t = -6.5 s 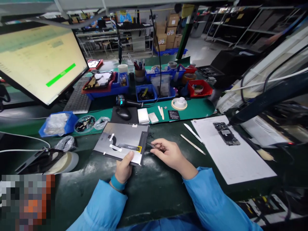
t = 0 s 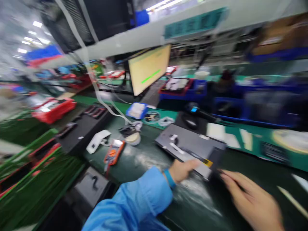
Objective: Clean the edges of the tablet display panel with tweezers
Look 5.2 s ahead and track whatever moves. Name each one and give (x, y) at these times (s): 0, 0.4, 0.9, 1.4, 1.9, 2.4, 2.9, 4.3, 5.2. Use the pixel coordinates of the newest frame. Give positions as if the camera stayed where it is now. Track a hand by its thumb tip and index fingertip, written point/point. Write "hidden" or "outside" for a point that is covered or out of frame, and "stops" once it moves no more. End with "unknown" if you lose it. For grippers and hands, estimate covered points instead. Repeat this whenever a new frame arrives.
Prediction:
tablet display panel: (190, 149) (184, 145) (184, 145) (184, 145) (184, 145) (184, 145) (184, 146) (183, 145) (181, 142)
metal tweezers: (230, 179) (230, 177) (228, 176) (228, 177) (226, 176) (226, 176) (225, 176) stops
left hand: (200, 163)/(198, 160) (192, 157)/(191, 155) (192, 157)/(192, 154) (194, 157)/(193, 155) (193, 156)/(192, 155) (194, 156)/(192, 154) (192, 157)/(192, 154) (191, 155)/(190, 152) (196, 156)/(190, 152)
right hand: (220, 178)/(217, 175) (222, 173)/(216, 171) (223, 174)/(216, 172) (221, 174)/(215, 170) (219, 173)/(216, 169) (219, 173)/(214, 172) (221, 174)/(213, 173) (217, 174)/(212, 171) (215, 174)/(213, 171)

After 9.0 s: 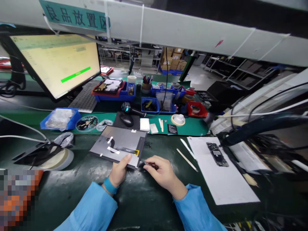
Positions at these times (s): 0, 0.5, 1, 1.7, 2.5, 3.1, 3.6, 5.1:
tablet display panel: (119, 146) (116, 146) (113, 146) (113, 146) (114, 147) (114, 147) hidden (115, 146)
right hand: (142, 167)/(141, 164) (142, 166)/(140, 165) (142, 167)/(139, 165) (139, 169)/(139, 167) (139, 171)/(140, 166) (142, 168)/(138, 167) (142, 168)/(138, 167) (142, 170)/(139, 170)

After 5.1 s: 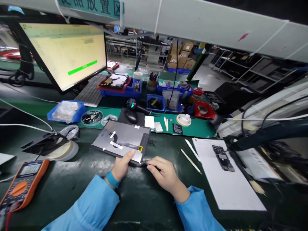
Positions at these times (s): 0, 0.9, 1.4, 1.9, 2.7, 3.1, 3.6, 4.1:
tablet display panel: (122, 141) (121, 141) (121, 140) (120, 140) (119, 140) (117, 139) (113, 140) (110, 141)

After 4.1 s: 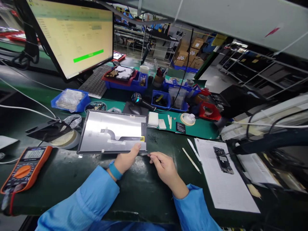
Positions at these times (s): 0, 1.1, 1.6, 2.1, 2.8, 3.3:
tablet display panel: (114, 133) (117, 148) (117, 157) (114, 183) (124, 188) (119, 187)
metal tweezers: (153, 157) (153, 188) stops
left hand: (140, 143)/(139, 145) (152, 159)/(152, 171) unknown
right hand: (151, 156)/(147, 157) (156, 153)/(152, 157) (156, 158)/(153, 162) (147, 153)/(144, 156) (150, 151)/(146, 149) (143, 159)/(142, 157)

